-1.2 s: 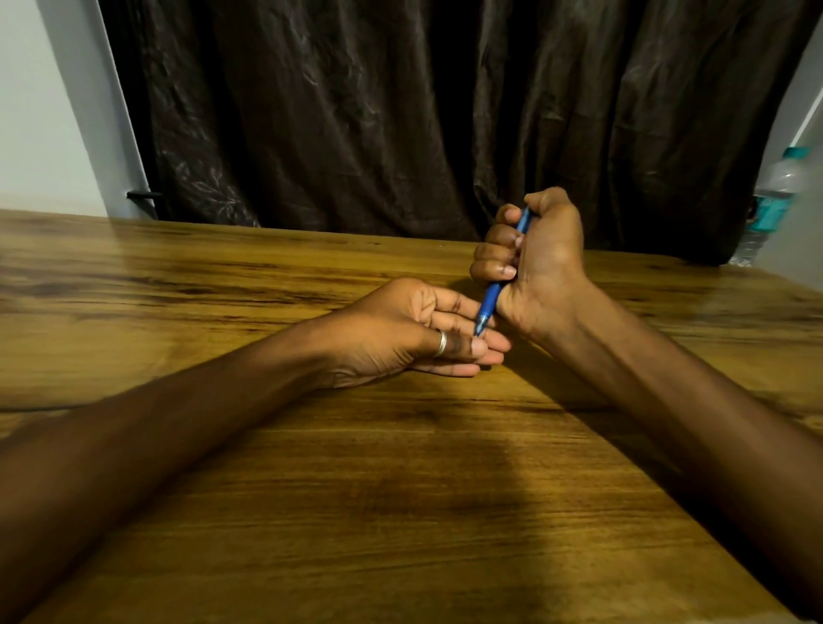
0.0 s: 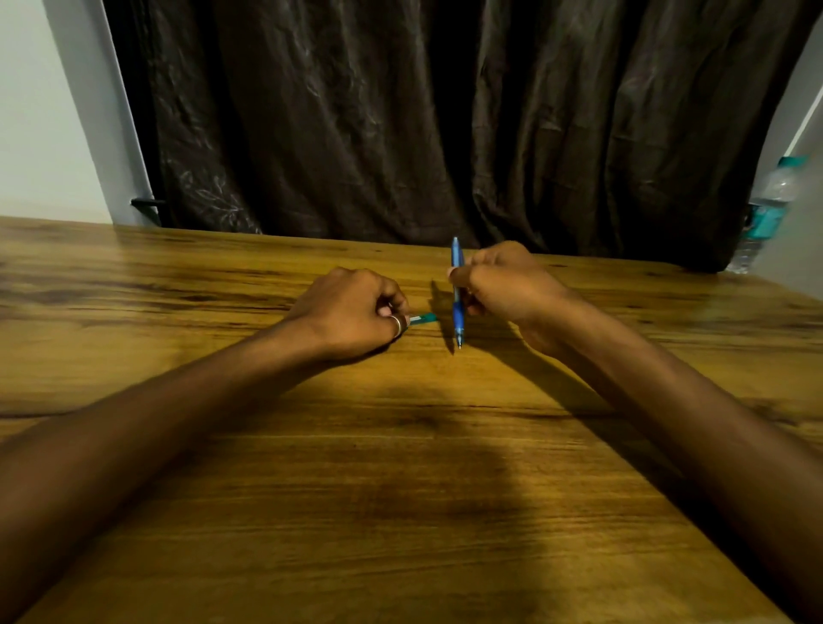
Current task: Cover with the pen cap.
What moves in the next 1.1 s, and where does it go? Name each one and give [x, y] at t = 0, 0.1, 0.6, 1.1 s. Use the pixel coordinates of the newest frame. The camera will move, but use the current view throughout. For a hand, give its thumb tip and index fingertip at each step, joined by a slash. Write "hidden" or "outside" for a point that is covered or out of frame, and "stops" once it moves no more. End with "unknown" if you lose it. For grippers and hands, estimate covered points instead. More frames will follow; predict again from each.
blue click pen: [458, 293] [457, 299] [455, 331] [450, 336]
small green and white pen cap: [423, 319] [420, 317] [412, 344] [411, 341]
right hand: [452, 274]/[447, 287] [450, 283]/[448, 293] [435, 323]/[449, 328] [428, 325]/[442, 335]

